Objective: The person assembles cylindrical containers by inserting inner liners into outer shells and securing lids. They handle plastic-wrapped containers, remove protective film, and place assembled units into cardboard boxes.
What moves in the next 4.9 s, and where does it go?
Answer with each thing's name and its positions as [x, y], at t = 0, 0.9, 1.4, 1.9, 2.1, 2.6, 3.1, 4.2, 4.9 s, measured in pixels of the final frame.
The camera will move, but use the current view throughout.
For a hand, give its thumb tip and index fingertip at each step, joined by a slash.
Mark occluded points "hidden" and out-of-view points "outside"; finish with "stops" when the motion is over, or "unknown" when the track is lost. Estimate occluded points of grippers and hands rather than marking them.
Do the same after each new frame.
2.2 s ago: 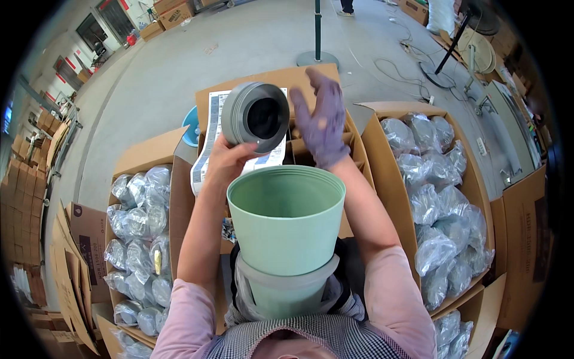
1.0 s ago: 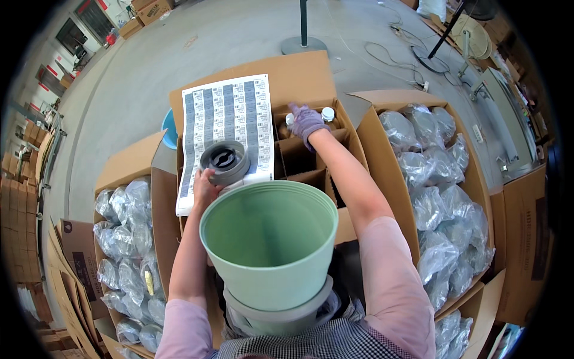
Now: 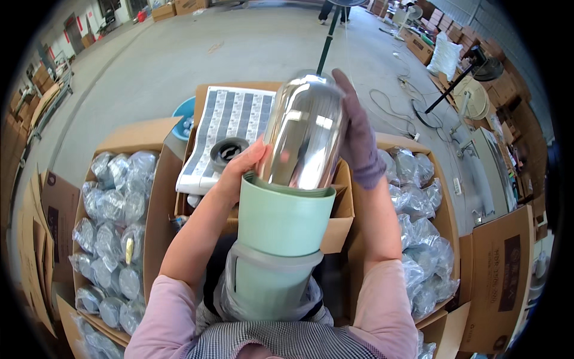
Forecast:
grey screw cap with black center: [230, 153] [230, 153] [232, 151] [243, 120] [256, 121] [286, 194] [289, 205] [306, 207] [298, 208]
shiny silver vacuum liner: [302, 135] [285, 215] [283, 220] [275, 222] [284, 213] hidden hidden hidden hidden
left hand: [255, 142]/[277, 134] [223, 151]/[240, 153] [219, 162]/[220, 159] [226, 146]/[222, 124] [232, 162]/[225, 120] [246, 191]/[269, 175] [275, 217]/[268, 193] [299, 213]/[292, 193] [293, 219]/[280, 205]
right hand: [344, 103]/[332, 78] [296, 231]/[273, 195] [294, 239]/[273, 201] [275, 237]/[281, 213] [320, 161]/[309, 161] [337, 136]/[288, 169] [312, 167]/[281, 190] [303, 192]/[284, 180] [305, 181]/[268, 187]

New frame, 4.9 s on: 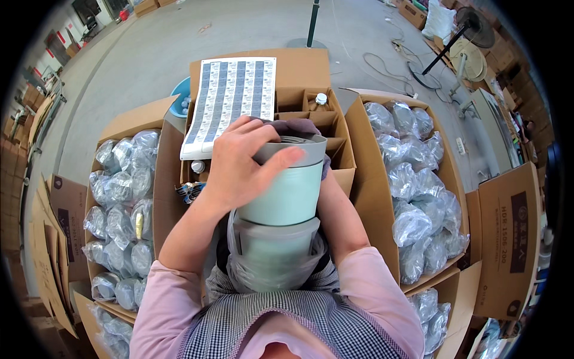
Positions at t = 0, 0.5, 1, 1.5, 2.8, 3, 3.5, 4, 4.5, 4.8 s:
grey screw cap with black center: [291, 148] [278, 150] [272, 144] [282, 147] [239, 149] [233, 141] [273, 142] [273, 147] [267, 150] [294, 153]
left hand: [284, 152]/[272, 144] [264, 147]/[260, 145] [227, 115]/[264, 139] [258, 142]/[262, 145] [221, 140]/[229, 146] [208, 129]/[227, 136] [232, 134]/[258, 140] [258, 140]/[266, 138] [253, 149]/[259, 146] [297, 154]/[287, 149]
right hand: [295, 122]/[261, 134] [309, 118]/[279, 138] [300, 126]/[275, 122] [312, 118]/[272, 118] [253, 148]/[255, 145] [247, 139]/[258, 137] [330, 118]/[272, 137] [295, 126]/[284, 140] [292, 134]/[267, 136] [288, 150]/[277, 147]

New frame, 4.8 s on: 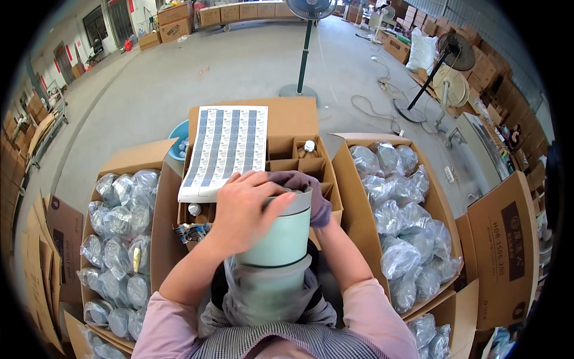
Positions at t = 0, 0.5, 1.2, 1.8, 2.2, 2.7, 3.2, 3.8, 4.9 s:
mint green thermos shell: [274, 260] [274, 260] [274, 260] [284, 290] [292, 302] [293, 271] [282, 268] [277, 258] [260, 271]
grey screw cap with black center: [289, 198] [267, 199] [260, 197] [296, 249] [313, 265] [308, 201] [298, 195] [290, 203] [271, 195]
clear plastic bag: [269, 303] [269, 303] [269, 303] [269, 303] [269, 303] [266, 332] [257, 322] [252, 296] [257, 272]
left hand: [291, 200]/[283, 195] [248, 193]/[261, 194] [213, 167]/[252, 170] [265, 228]/[277, 248] [261, 243]/[266, 261] [266, 267]/[254, 250] [236, 306]/[238, 291] [252, 196]/[261, 191] [179, 214]/[193, 231]
right hand: [284, 196]/[275, 193] [291, 179]/[266, 182] [284, 199]/[272, 185] [320, 275]/[305, 235] [322, 271]/[313, 251] [307, 202]/[306, 192] [304, 186]/[288, 181] [285, 194]/[286, 188] [297, 209]/[292, 192]

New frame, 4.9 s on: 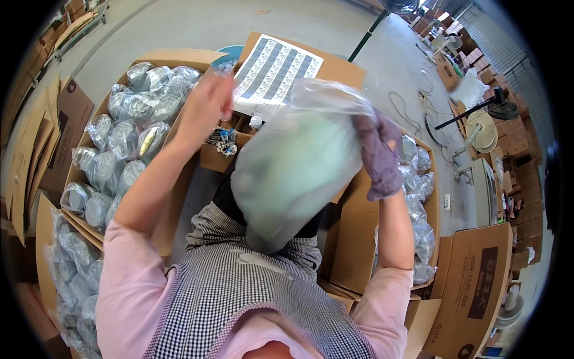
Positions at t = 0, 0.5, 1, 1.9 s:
mint green thermos shell: [300, 162] [322, 198] [303, 168] [371, 204]
grey screw cap with black center: [334, 101] [381, 167] [356, 194] [383, 255]
clear plastic bag: [298, 162] [345, 189] [280, 156] [335, 184]
left hand: [239, 88]/[239, 113] [257, 222]/[271, 240] [233, 186]/[244, 172] [312, 172]/[318, 159]
right hand: [354, 118]/[349, 108] [411, 175]/[409, 161] [359, 208]/[357, 199] [377, 275]/[383, 266]

